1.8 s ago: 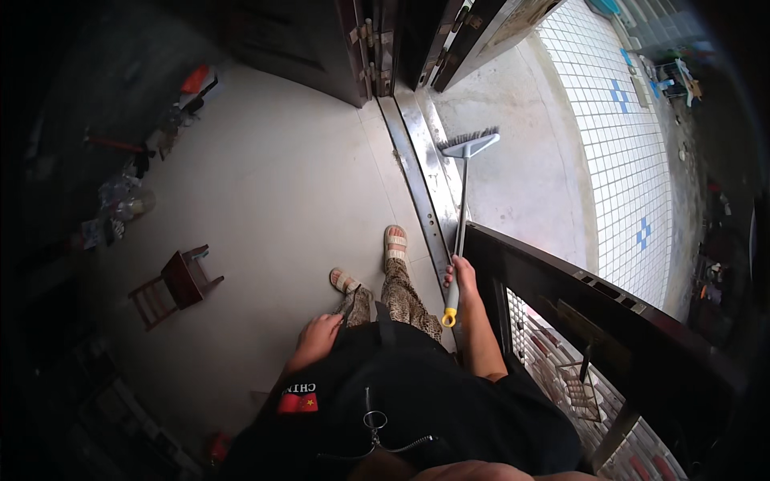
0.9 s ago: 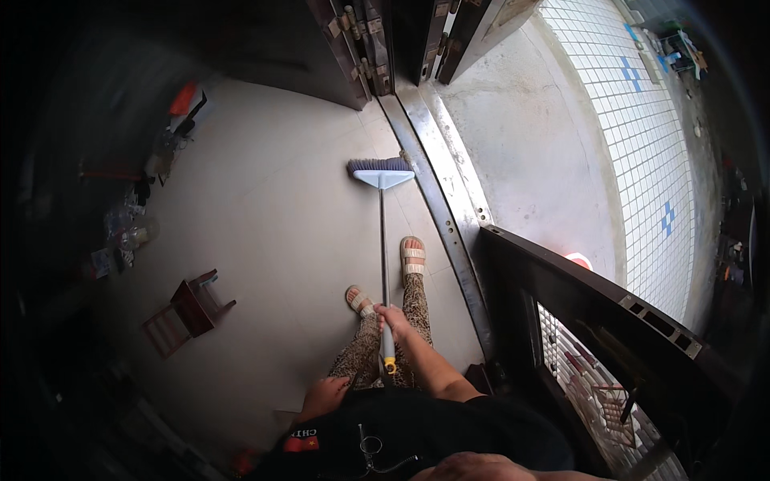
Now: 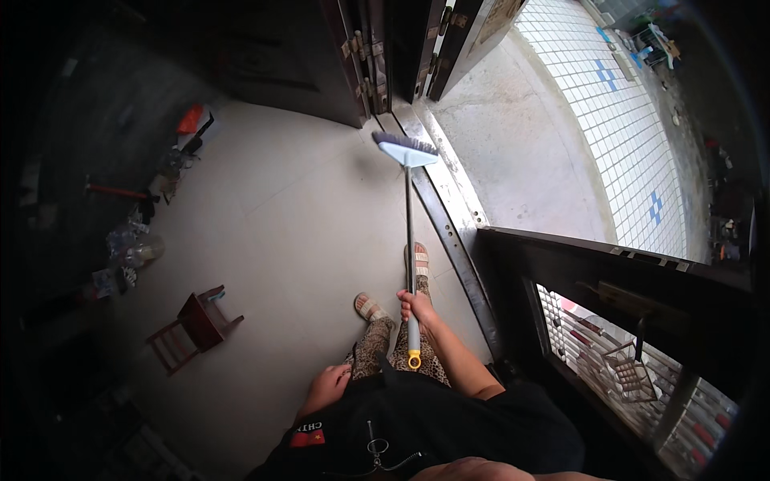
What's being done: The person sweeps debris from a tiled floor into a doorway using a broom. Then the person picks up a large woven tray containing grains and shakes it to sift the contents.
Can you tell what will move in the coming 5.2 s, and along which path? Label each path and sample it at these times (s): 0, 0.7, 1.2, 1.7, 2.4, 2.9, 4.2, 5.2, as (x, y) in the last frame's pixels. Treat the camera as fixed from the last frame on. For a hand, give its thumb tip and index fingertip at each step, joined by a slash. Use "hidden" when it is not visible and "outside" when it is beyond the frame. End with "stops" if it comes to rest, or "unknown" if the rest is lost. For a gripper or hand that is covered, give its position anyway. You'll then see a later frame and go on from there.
light blue broom with metal handle: (409, 225) (339, 198) (329, 161) (371, 130) (345, 193) (369, 185) (353, 226) (349, 171)
left hand: (348, 375)/(348, 367) (311, 388)/(311, 382) (249, 325)/(252, 317) (211, 234)/(217, 229) (182, 199)/(189, 197) (185, 188)/(193, 187) (186, 178)/(193, 177) (182, 175)/(190, 171)
right hand: (400, 293)/(399, 294) (305, 215)/(305, 217) (293, 165)/(292, 166) (320, 157)/(318, 159) (304, 201)/(302, 201) (303, 219)/(303, 220) (307, 243)/(306, 246) (309, 182)/(307, 183)

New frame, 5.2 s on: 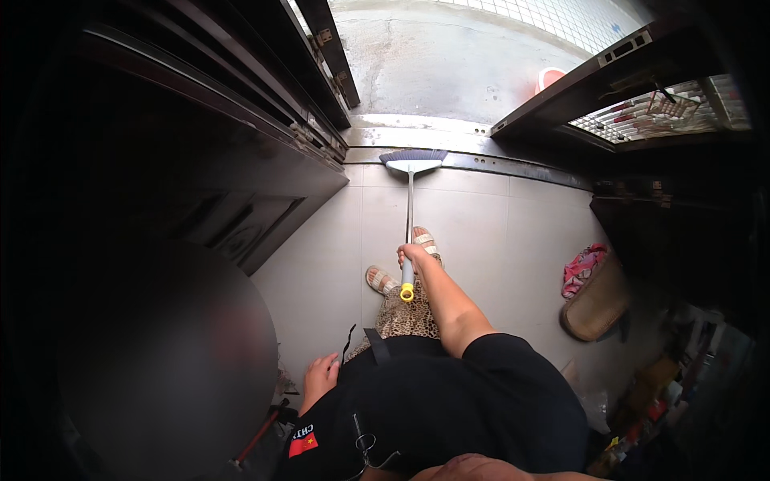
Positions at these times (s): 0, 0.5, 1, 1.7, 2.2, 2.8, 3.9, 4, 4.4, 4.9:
light blue broom with metal handle: (410, 209) (427, 176) (405, 204) (407, 196) (380, 166) (384, 193) (411, 129) (402, 145) (413, 128) (437, 108)
left hand: (338, 365)/(336, 355) (341, 357)/(340, 348) (340, 364)/(340, 355) (341, 357)/(340, 348) (337, 362)/(336, 353) (332, 351)/(331, 343) (402, 255)/(398, 251) (404, 250)/(401, 246) (408, 251)/(404, 247) (418, 255)/(414, 252)
right hand: (397, 249)/(400, 251) (414, 247)/(417, 250) (383, 233)/(383, 234) (394, 249)/(395, 251) (368, 191)/(371, 192) (371, 220)/(372, 222) (442, 154)/(453, 159) (434, 159)/(446, 165) (448, 153)/(458, 157) (468, 127)/(479, 127)

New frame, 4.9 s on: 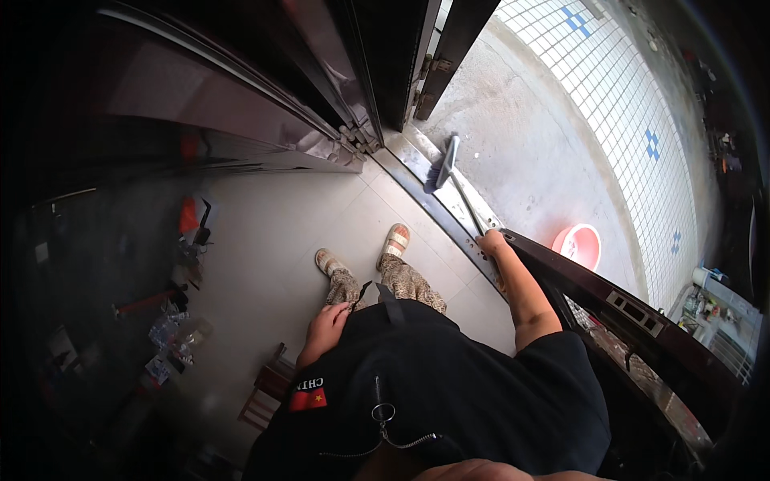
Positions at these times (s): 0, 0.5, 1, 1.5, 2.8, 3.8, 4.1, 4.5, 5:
light blue broom with metal handle: (467, 203) (435, 235) (404, 240) (400, 233) (426, 239) (440, 238) (509, 226) (453, 243) (381, 255)
left hand: (345, 312)/(346, 304) (349, 324)/(349, 316) (362, 348)/(362, 340) (376, 357)/(374, 351) (397, 344)/(397, 337) (398, 342)/(397, 334) (386, 347)/(384, 337) (289, 343)/(281, 333) (109, 258)/(99, 253)
right hand: (473, 239)/(481, 244) (449, 263)/(455, 269) (427, 268)/(437, 269) (422, 257)/(428, 262) (438, 268)/(441, 276) (456, 264)/(461, 269) (507, 256)/(509, 263) (470, 273)/(473, 278) (403, 274)/(406, 281)

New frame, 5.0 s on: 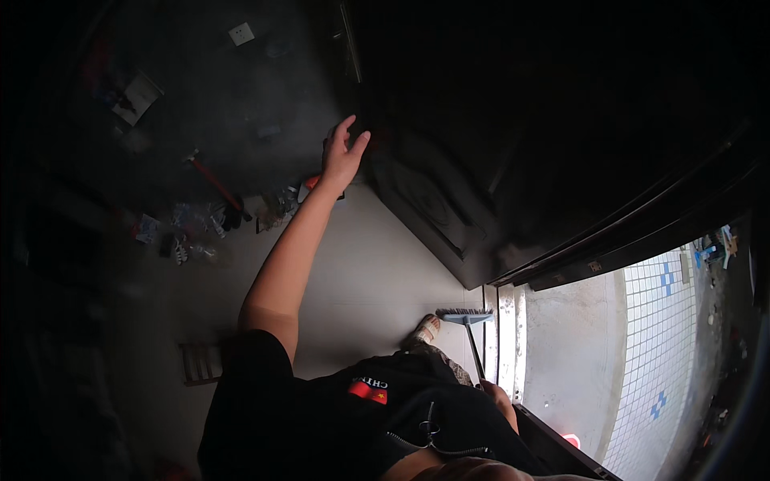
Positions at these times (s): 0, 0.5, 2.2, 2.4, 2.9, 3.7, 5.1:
light blue broom with metal handle: (475, 354) (430, 311) hidden (282, 220) (343, 225) (437, 213) (380, 228)
dark brown embossed door: (493, 108) (456, 91) (397, 264) (406, 348) (394, 387) (375, 370) (375, 370)
left hand: (362, 136)/(349, 118) (354, 56)/(343, 39) (198, 198)/(196, 195) (192, 230)/(187, 231) (237, 179)/(246, 176) (290, 165)/(298, 163) (283, 153)/(292, 153)
right hand: (481, 377)/(475, 384) (441, 350)/(438, 353) (250, 276)/(251, 282) (254, 266)/(255, 272) (306, 238)/(309, 244) (428, 225)/(422, 230) (367, 233)/(361, 227)

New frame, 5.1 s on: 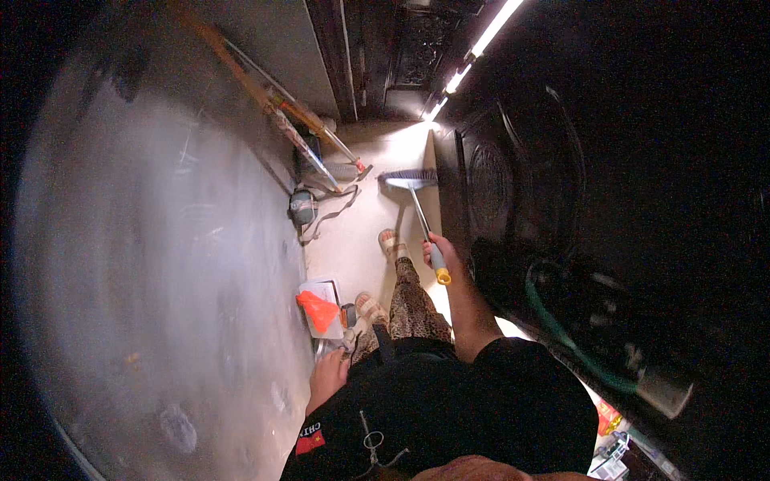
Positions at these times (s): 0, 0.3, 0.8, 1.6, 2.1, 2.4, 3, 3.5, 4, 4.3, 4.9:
light blue broom with metal handle: (421, 216) (421, 254) (413, 164) (433, 314) (447, 342) (466, 358) (484, 359) (469, 371) (517, 347) (521, 368) (534, 289)
dark brown embossed door: (596, 210) (596, 210) (596, 210) (596, 210) (568, 211) (536, 207) (520, 226) (517, 217) (478, 178) (440, 104) (378, 53)
left hand: (346, 364)/(340, 351) (335, 390)/(330, 378) (347, 391)/(344, 378) (382, 371)/(385, 354) (597, 435)/(627, 454) (638, 402)/(653, 449) (656, 389)/(672, 416) (638, 394)/(652, 436) (547, 445)/(540, 469) (424, 442)/(390, 441) (343, 337)/(314, 327)
right hand: (428, 232)/(422, 241) (427, 273)/(422, 281) (417, 178)/(418, 189) (433, 331)/(429, 336) (449, 351)/(446, 358) (463, 374)/(463, 379) (484, 375)/(483, 380) (473, 386)/(474, 389) (518, 368)/(516, 370) (516, 392)/(512, 393) (526, 294)/(526, 300)

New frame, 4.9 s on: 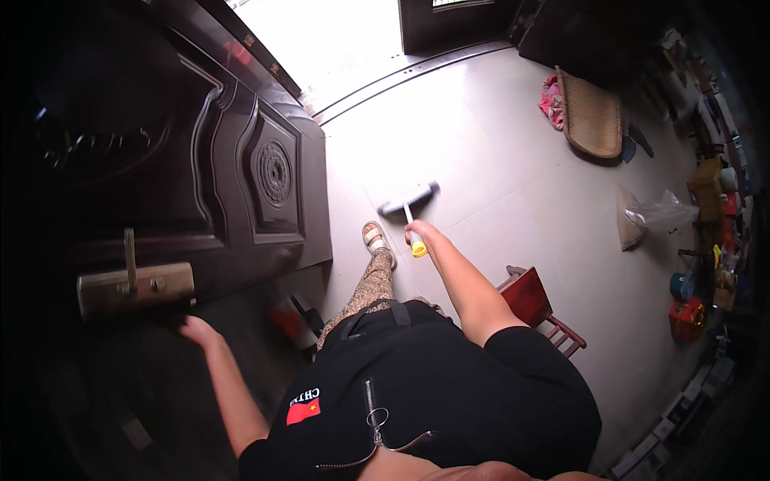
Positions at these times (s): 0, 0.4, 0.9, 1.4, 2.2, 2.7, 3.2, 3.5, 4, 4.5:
light blue broom with metal handle: (409, 216) (419, 175) (414, 153) (472, 130) (448, 52) (421, 45) (415, 26) (386, 47) (351, 86) (348, 74)
left hand: (175, 309)/(169, 310) (279, 282)/(278, 277) (290, 218)/(290, 216) (293, 161)/(292, 158) (290, 71)/(291, 68) (327, 53)/(324, 55) (369, 58)/(362, 62) (391, 66)/(384, 72) (446, 105)/(440, 112) (439, 90)/(434, 99)
right hand: (404, 226)/(405, 232) (425, 204)/(425, 210) (407, 165)/(407, 167) (462, 149)/(464, 151) (448, 66)/(450, 69) (420, 56)/(422, 60) (436, 32)/(439, 34) (403, 49)/(407, 50) (374, 75)/(380, 72) (370, 66)/(373, 61)

